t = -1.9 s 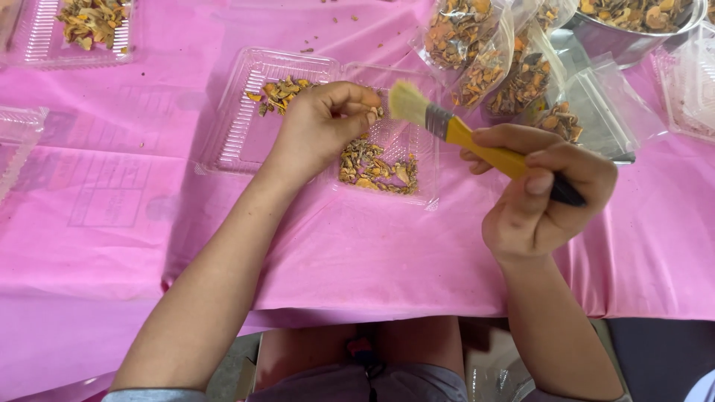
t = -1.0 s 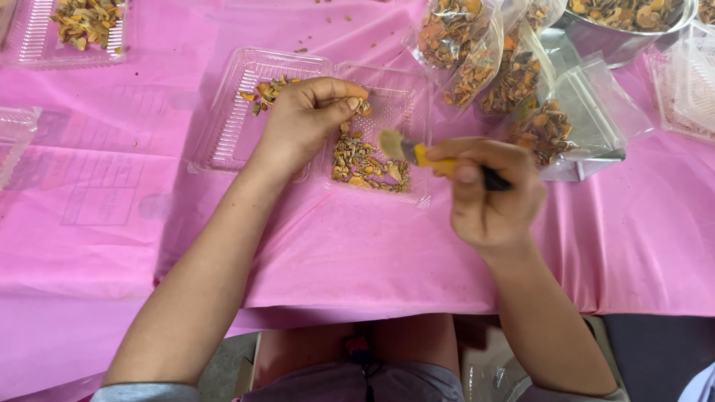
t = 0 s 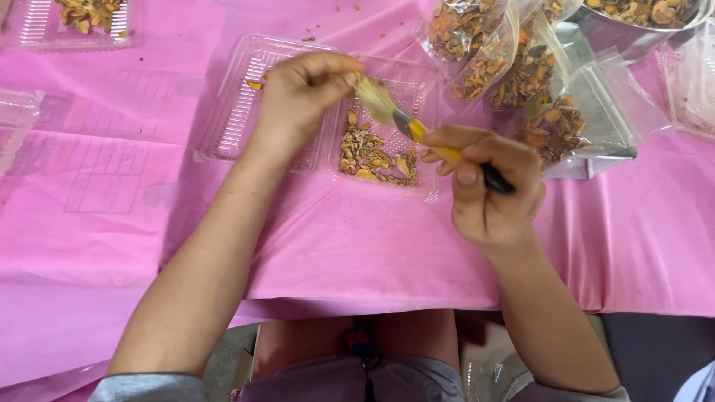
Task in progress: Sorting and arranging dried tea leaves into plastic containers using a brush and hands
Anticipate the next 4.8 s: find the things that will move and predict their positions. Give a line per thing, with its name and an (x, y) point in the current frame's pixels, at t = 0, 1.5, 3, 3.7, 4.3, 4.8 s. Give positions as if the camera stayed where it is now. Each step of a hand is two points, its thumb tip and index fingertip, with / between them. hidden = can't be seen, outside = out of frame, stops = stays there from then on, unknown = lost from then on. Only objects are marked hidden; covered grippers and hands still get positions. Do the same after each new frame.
yellow-handled paintbrush: (430, 137) (467, 137) (448, 137) (453, 139) (442, 143) (464, 134)
left hand: (349, 81)/(361, 66) (370, 108)/(371, 112) (291, 63)/(283, 58) (357, 153)/(359, 150) (370, 101)/(375, 70) (384, 172)/(368, 141)
right hand: (467, 169)/(476, 156) (519, 166)/(519, 149) (486, 150)/(488, 144) (489, 147)/(487, 135) (502, 154)/(502, 146) (516, 150)/(518, 141)

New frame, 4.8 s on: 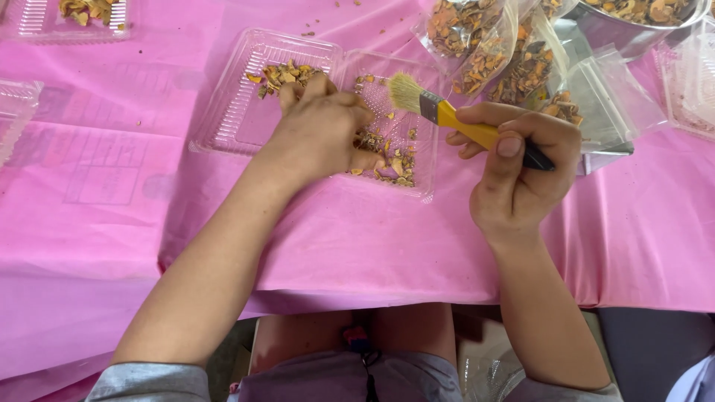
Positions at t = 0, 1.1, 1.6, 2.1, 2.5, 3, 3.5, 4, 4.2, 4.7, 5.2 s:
yellow-handled paintbrush: (460, 122) (440, 127) (446, 124) (446, 125) (455, 129) (443, 138) (464, 118) (439, 131) (435, 128) (438, 128) (451, 127)
rounded yellow dried slice: hidden hidden hidden (359, 147) (377, 112) (368, 83) (375, 99) (370, 95) (344, 67) hidden hidden
left hand: (382, 165)/(367, 134) (366, 78)/(371, 63) (312, 55)/(319, 46) (352, 163)/(352, 150) (366, 100)/(369, 106) (362, 74)/(368, 67) (363, 102)/(374, 96) (354, 101)/(371, 60) (321, 80)/(335, 47) (364, 158)/(368, 146) (366, 105)/(377, 106)
right hand: (512, 137)/(513, 129) (508, 139)/(505, 133) (487, 129)/(484, 123) (486, 129)/(486, 123) (513, 144)/(495, 135) (481, 146)/(482, 140) (529, 163)/(528, 149) (487, 178)/(481, 166) (462, 151)/(464, 141) (471, 145)/(473, 136) (502, 155)/(501, 142)

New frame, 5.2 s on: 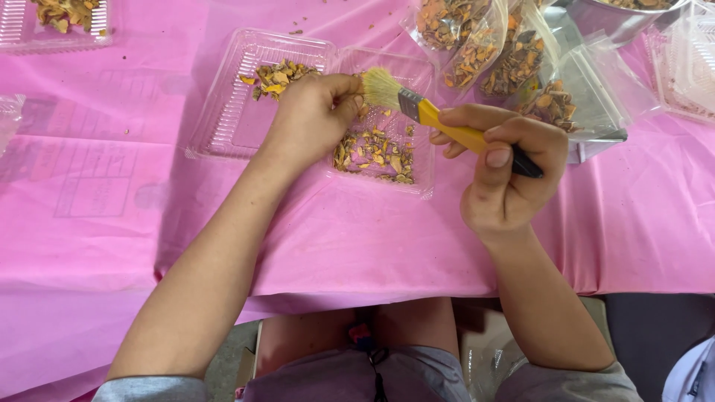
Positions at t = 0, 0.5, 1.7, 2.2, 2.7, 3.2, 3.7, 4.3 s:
yellow-handled paintbrush: (442, 122) (457, 118) (430, 122) (434, 119) (425, 124) (433, 123) (444, 123) (473, 112)
small orange dried slice: (363, 107) (370, 93) (347, 70) hidden hidden hidden hidden hidden
small pale yellow dried slice: hidden hidden hidden hidden hidden (352, 111) (358, 102) (365, 91)
left hand: (357, 102)/(368, 103) (368, 91)/(376, 78) (336, 77)/(340, 29) (356, 160)/(334, 128) (336, 159)/(327, 140) (355, 121)/(353, 115) (356, 97)/(362, 72) (353, 94)/(361, 78)
right hand: (495, 149)/(494, 135) (524, 153)/(523, 135) (463, 141)/(463, 129) (467, 132)/(462, 119) (450, 128)/(446, 119) (459, 124)/(458, 116) (527, 121)/(513, 120) (552, 125)/(540, 120)

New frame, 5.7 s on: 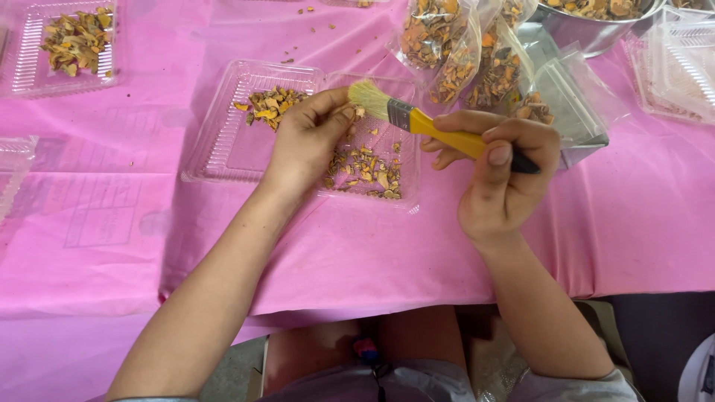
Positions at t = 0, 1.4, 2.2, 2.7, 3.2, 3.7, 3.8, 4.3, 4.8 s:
yellow-handled paintbrush: (436, 127) (424, 141) (429, 140) (437, 145) (424, 137) (407, 148) (410, 148) (433, 140) (422, 149)
small orange dried slice: hidden hidden (346, 136) (345, 99) hidden hidden hidden hidden hidden
left hand: (355, 112)/(365, 96) (308, 80)/(313, 71) (347, 143)/(351, 134) (344, 104)/(358, 104) (348, 114)/(349, 105) (324, 96)/(325, 90) (294, 90)/(297, 83) (381, 186)/(363, 163) (359, 160)/(360, 163)
right hand: (502, 147)/(496, 138) (466, 141)/(461, 137) (470, 138)/(469, 136) (503, 143)/(493, 139) (491, 144)/(484, 139) (436, 146)/(432, 145) (444, 144)/(437, 140) (486, 150)/(476, 144) (468, 153)/(462, 149)

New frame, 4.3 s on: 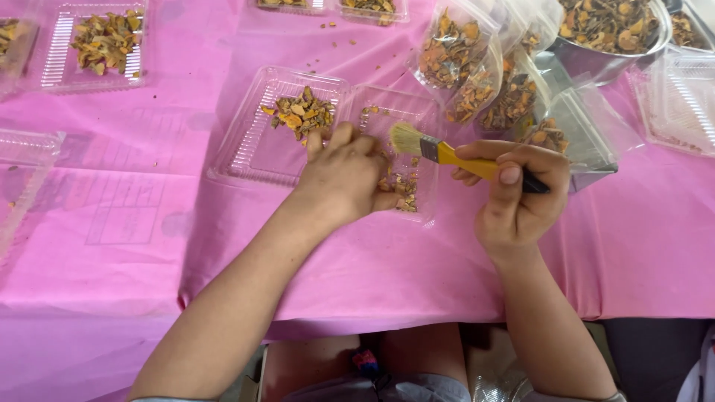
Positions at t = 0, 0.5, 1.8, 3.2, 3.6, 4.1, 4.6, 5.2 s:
yellow-handled paintbrush: (460, 159) (448, 166) (460, 169) (400, 111) (414, 107) (408, 122) (429, 131) (451, 142)
left hand: (397, 198)/(379, 175) (375, 171)/(375, 175) (303, 109)/(317, 109) (351, 159)/(334, 144) (347, 159)/(334, 144) (348, 158)/(337, 136) stops
right hand: (514, 171)/(501, 164) (495, 173)/(487, 169) (504, 160)/(501, 158) (414, 107)/(414, 108) (444, 99)/(443, 99) (439, 103)/(436, 104) (471, 94)/(464, 99) (467, 121)/(466, 114)

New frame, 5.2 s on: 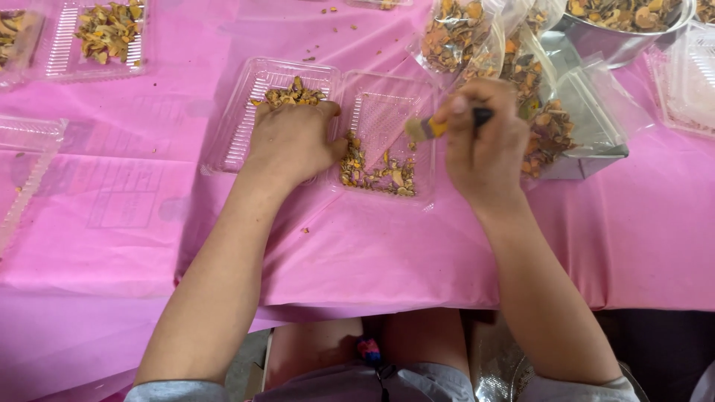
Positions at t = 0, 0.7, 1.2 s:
yellow-handled paintbrush: (445, 125) (453, 128) (412, 119)
right hand: (460, 102)/(460, 95) (496, 99)/(491, 88) (445, 104)/(444, 97)

